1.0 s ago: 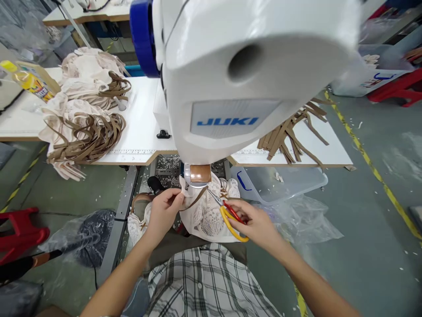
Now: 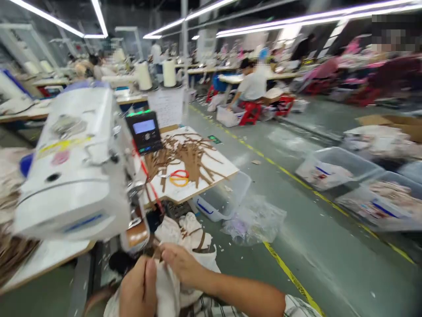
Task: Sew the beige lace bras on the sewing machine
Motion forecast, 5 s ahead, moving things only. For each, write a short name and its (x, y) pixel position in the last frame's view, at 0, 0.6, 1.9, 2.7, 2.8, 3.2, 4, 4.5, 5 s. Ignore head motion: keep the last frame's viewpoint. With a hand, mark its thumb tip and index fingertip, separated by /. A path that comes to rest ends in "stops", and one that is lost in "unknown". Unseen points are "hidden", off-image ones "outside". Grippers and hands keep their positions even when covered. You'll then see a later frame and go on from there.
beige lace bra: (168, 277) (160, 253) (164, 245) (161, 246) (161, 247) (160, 246) (155, 267) (149, 290) (164, 289)
left hand: (153, 263)/(155, 284) (137, 253)/(141, 243) (136, 245)/(138, 239) (133, 250)/(135, 240) (132, 251)/(135, 241) (132, 253)/(135, 242) (127, 264)/(134, 255) (146, 286)/(146, 288) (138, 305)/outside
right hand: (163, 258)/(158, 267) (144, 224)/(149, 225) (140, 213)/(141, 215) (142, 215)/(141, 216) (142, 215)/(141, 216) (143, 215)/(142, 216) (150, 226)/(154, 233) (159, 304)/(154, 307) (180, 263)/(178, 246)

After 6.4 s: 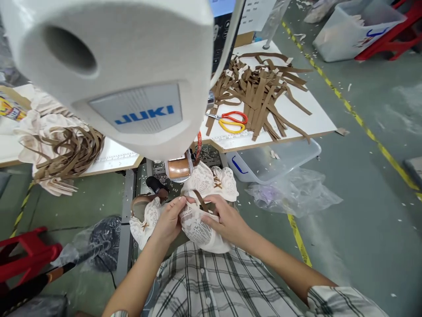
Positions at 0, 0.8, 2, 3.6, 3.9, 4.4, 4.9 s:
beige lace bra: (203, 229) (202, 207) (179, 209) (162, 213) (176, 204) (179, 197) (181, 195)
left hand: (186, 196)/(190, 201) (77, 184)/(80, 184) (196, 222)/(212, 212) (177, 210)/(180, 201) (190, 200)/(187, 192) unknown
right hand: (205, 215)/(204, 205) (239, 194)/(239, 194) (200, 193)/(202, 196) (177, 220)/(175, 217) (195, 200)/(191, 200) (198, 209)/(198, 205) (198, 205)/(197, 200)

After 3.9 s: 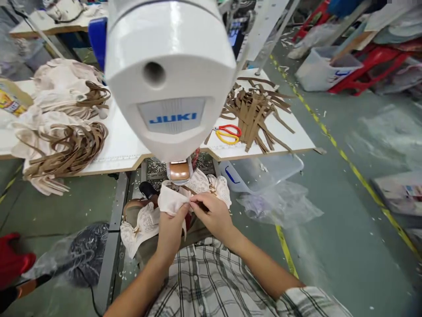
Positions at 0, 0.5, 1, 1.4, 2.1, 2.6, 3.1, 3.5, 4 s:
beige lace bra: (175, 204) (179, 198) (181, 195) (177, 197) (179, 196) (180, 195) (182, 204) (176, 199) (169, 182)
right hand: (193, 202)/(190, 201) (197, 210)/(197, 206) (197, 206)/(196, 202) (199, 205)/(197, 206) (200, 206)/(199, 201) (200, 204)/(202, 206) (203, 205)/(205, 206) (202, 208)/(196, 207) (189, 171)/(200, 171)

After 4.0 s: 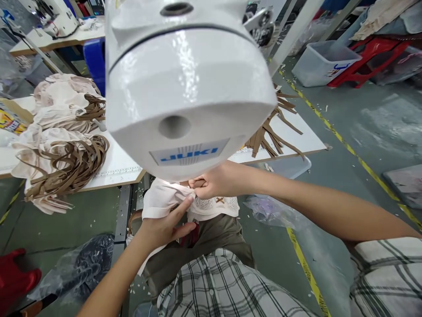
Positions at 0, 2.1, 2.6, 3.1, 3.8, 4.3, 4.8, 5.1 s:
beige lace bra: (177, 201) (181, 203) (199, 207) (188, 201) (184, 196) (230, 243) (209, 214) (201, 213)
left hand: (186, 223)/(189, 200) (193, 205)/(183, 185) (194, 205)/(183, 183) (193, 204)/(183, 184) (202, 212)/(174, 186) (214, 243)/(220, 223) (204, 219)/(205, 229) (198, 217)/(201, 229)

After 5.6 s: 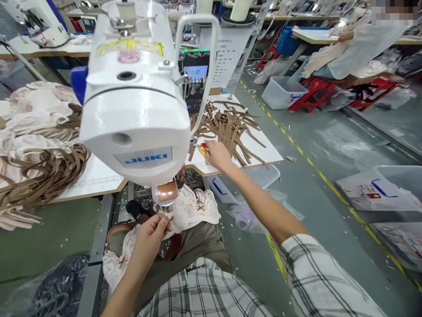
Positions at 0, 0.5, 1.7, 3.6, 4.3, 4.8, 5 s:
red and yellow handled scissors: (204, 150) (219, 213) (195, 235) (212, 140) stops
beige lace bra: (178, 216) (174, 219) (170, 222) (158, 213) (158, 205) stops
left hand: (169, 215)/(169, 228) (163, 216)/(164, 225) (163, 219)/(166, 232) (191, 251)/(164, 203) (173, 216)/(165, 192) stops
right hand: (207, 154)/(203, 149) (217, 213)/(212, 200) (193, 242)/(185, 225) (174, 193)/(175, 197) unknown

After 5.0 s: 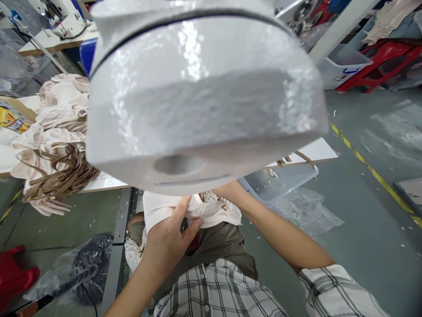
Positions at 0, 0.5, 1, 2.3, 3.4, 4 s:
beige lace bra: (181, 208) (189, 209) (188, 207) (212, 233) (223, 253) (225, 251)
left hand: (195, 219)/(187, 193) (199, 221)/(186, 193) (197, 221)/(186, 193) (235, 277)/(217, 231) (218, 256)/(227, 267) (216, 255)/(225, 263)

